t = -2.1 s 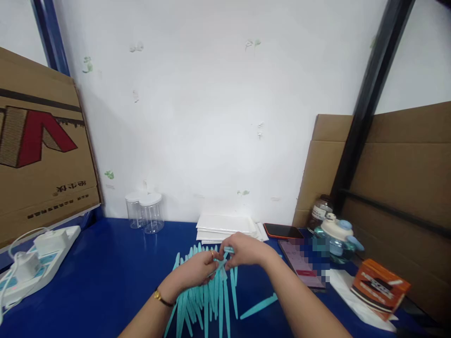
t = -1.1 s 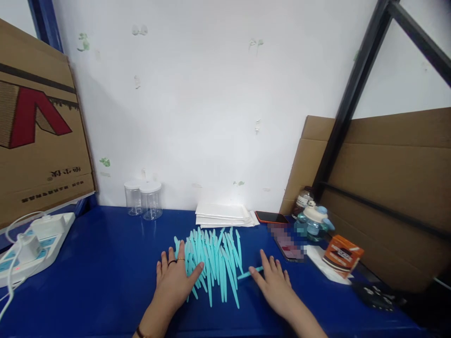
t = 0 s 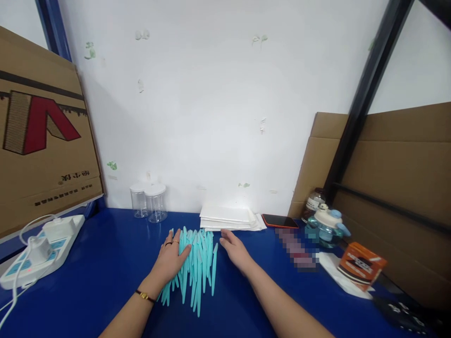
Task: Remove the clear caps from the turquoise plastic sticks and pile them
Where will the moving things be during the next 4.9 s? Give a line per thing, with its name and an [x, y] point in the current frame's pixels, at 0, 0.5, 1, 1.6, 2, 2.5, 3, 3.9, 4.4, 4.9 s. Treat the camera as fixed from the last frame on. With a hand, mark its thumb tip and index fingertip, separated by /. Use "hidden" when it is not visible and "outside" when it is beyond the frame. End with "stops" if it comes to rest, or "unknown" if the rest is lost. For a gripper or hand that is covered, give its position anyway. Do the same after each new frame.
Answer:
bunch of turquoise plastic sticks: [195, 264] [219, 281] [257, 274] [253, 263] stops
stack of white paper sheets: [229, 218] [229, 218] [229, 218] [249, 218] [231, 215] [210, 213] [212, 214] [216, 215] stops
turquoise plastic stick: hidden hidden hidden hidden hidden hidden hidden [235, 237] [197, 237] [178, 245]
clear plastic cap: hidden hidden hidden hidden hidden hidden hidden [245, 226] [256, 227] [214, 250]
left hand: [188, 244]/[178, 229] [215, 260]/[211, 244] [253, 256]/[246, 240] [217, 225]/[208, 217] [211, 217]/[205, 211] [189, 218]/[190, 217] unknown
right hand: [221, 239]/[220, 229] [219, 259]/[214, 243] [256, 255]/[251, 241] [268, 226]/[257, 214] [249, 214]/[242, 207] [213, 226]/[206, 215] [246, 214]/[244, 213] [247, 226]/[245, 227] [256, 219]/[253, 224] [217, 237]/[215, 235]

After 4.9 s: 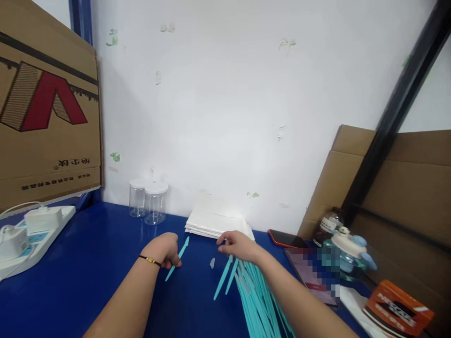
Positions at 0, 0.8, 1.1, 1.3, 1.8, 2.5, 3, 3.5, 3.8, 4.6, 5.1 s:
turquoise plastic stick: [178, 258] [189, 253] [189, 253] [189, 253] [189, 253] [189, 253] [189, 253] [189, 253] [189, 253] hidden hidden
turquoise plastic stick: [223, 278] [232, 261] [235, 260] [234, 257] [173, 252] [193, 249] [193, 249] [193, 249] [193, 249] hidden hidden
turquoise plastic stick: hidden hidden hidden hidden hidden hidden [239, 258] [220, 261] [226, 269] [174, 257] hidden
clear plastic cap: hidden hidden [248, 248] [247, 247] [222, 274] hidden hidden [227, 266] stops
clear plastic cap: hidden hidden hidden hidden hidden hidden hidden hidden [245, 250] [224, 279] [224, 279]
left hand: [182, 264]/[178, 254] [223, 270]/[222, 269] [232, 263]/[228, 267] [230, 261]/[227, 265] [174, 256]/[172, 254] [240, 261]/[238, 258] [239, 264]/[236, 265] [225, 268]/[219, 264] [227, 278]/[221, 272] [175, 261]/[174, 256] [222, 266]/[218, 265]
right hand: [221, 252]/[219, 249] [243, 278]/[239, 272] [250, 247]/[248, 251] [253, 237]/[252, 245] [219, 271]/[222, 270] [261, 261]/[259, 263] [250, 286]/[246, 272] [246, 261]/[244, 264] [253, 238]/[251, 249] [251, 254]/[252, 259] [253, 276]/[254, 273]

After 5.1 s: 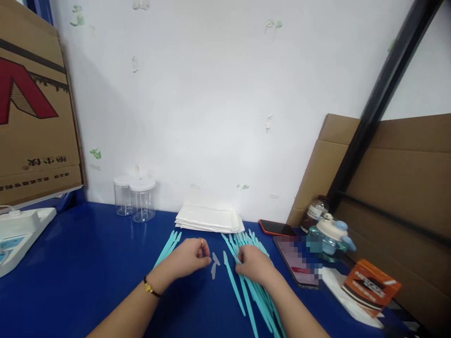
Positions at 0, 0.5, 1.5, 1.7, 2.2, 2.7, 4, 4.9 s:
turquoise plastic stick: [246, 296] [228, 272] [164, 256] hidden hidden hidden hidden hidden
turquoise plastic stick: [234, 283] [234, 283] [229, 262] [241, 280] [220, 264] [179, 244] hidden hidden
turquoise plastic stick: hidden hidden hidden hidden hidden hidden [219, 271] [174, 254]
clear plastic cap: hidden [237, 247] [220, 272] [220, 272] [220, 272] [220, 272] hidden hidden
clear plastic cap: hidden hidden hidden hidden [230, 237] [223, 264] hidden hidden
left hand: [210, 259]/[207, 258] [239, 263]/[237, 276] [175, 244]/[168, 237] [199, 238]/[194, 238] [229, 265]/[225, 276] [187, 243]/[184, 242] [229, 265]/[221, 275] [188, 238]/[184, 241]
right hand: [242, 266]/[243, 263] [237, 234]/[234, 245] [233, 268]/[234, 267] [234, 260]/[234, 261] [231, 236]/[230, 244] [224, 263]/[229, 268] [241, 232]/[241, 241] [237, 279]/[240, 278]

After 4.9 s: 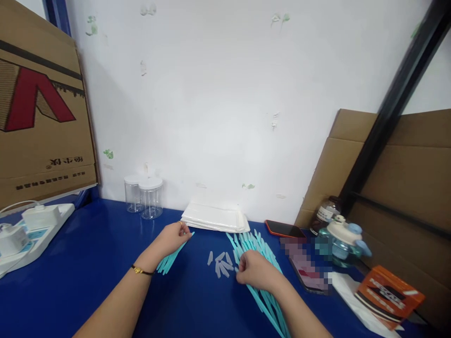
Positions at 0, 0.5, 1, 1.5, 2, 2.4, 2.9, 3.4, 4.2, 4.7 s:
turquoise plastic stick: [249, 286] [217, 269] [173, 249] hidden hidden hidden hidden hidden hidden hidden
turquoise plastic stick: hidden hidden hidden [247, 276] [224, 270] [213, 273] [171, 249] hidden hidden hidden
turquoise plastic stick: hidden hidden hidden hidden hidden hidden hidden [256, 277] [175, 246] hidden
clear plastic cap: hidden hidden hidden hidden [232, 240] [249, 230] hidden hidden hidden hidden
clear plastic cap: hidden hidden hidden hidden hidden hidden hidden [248, 240] [236, 251] hidden
left hand: [192, 235]/[188, 237] [225, 266]/[219, 273] [180, 246]/[179, 238] [220, 252]/[218, 249] [227, 272]/[222, 279] [205, 275]/[207, 282] [179, 249]/[171, 253] [209, 246]/[206, 249] [180, 243]/[177, 243] [190, 237]/[185, 236]
right hand: [241, 278]/[244, 277] [243, 233]/[243, 242] [238, 260]/[240, 261] [239, 254]/[241, 256] [234, 239]/[234, 248] [247, 228]/[247, 236] [244, 255]/[248, 258] [244, 244]/[250, 253] [237, 251]/[237, 256] [250, 261]/[251, 262]

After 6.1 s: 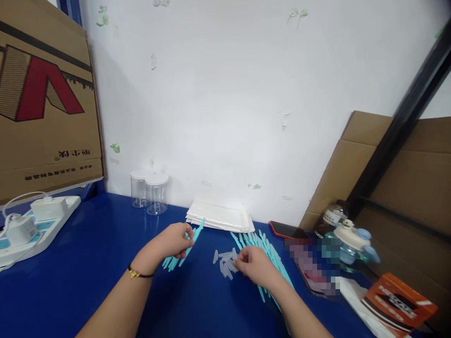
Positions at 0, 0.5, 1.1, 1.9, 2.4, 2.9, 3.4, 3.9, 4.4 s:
turquoise plastic stick: [192, 242] [175, 247] hidden hidden hidden hidden hidden hidden hidden
turquoise plastic stick: hidden hidden hidden [238, 267] [180, 243] [168, 248] stops
turquoise plastic stick: hidden hidden hidden hidden hidden hidden [226, 262] [228, 262] [237, 256]
left hand: [194, 245]/[194, 242] [181, 248]/[180, 243] [218, 254]/[215, 256] [231, 272]/[227, 276] [179, 249]/[183, 243] [206, 239]/[204, 239] [228, 267]/[219, 264] [223, 257]/[218, 259] [224, 263]/[222, 266]
right hand: [236, 260]/[243, 268] [253, 265]/[254, 265] [257, 266]/[256, 264] [261, 228]/[253, 232] [244, 257]/[244, 256] unknown

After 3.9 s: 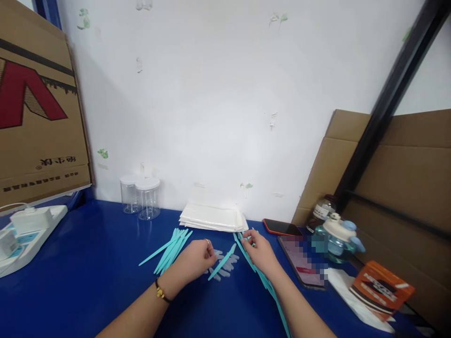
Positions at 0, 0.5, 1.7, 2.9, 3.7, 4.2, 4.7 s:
turquoise plastic stick: [222, 262] [231, 256] [170, 249] hidden hidden hidden hidden
turquoise plastic stick: hidden hidden hidden [229, 252] [163, 249] [165, 245] [165, 245]
turquoise plastic stick: hidden hidden hidden [257, 285] [257, 285] [258, 280] [228, 259]
left hand: [217, 257]/[212, 260] [219, 263]/[216, 267] [178, 253]/[170, 240] [227, 268]/[221, 280] [172, 255]/[171, 246] [209, 249]/[205, 246] [233, 265]/[231, 274]
right hand: [244, 240]/[243, 240] [243, 239]/[244, 237] [247, 253]/[247, 251] [249, 225]/[244, 230] [245, 263]/[250, 265] [248, 259]/[249, 259] [237, 237]/[238, 244]

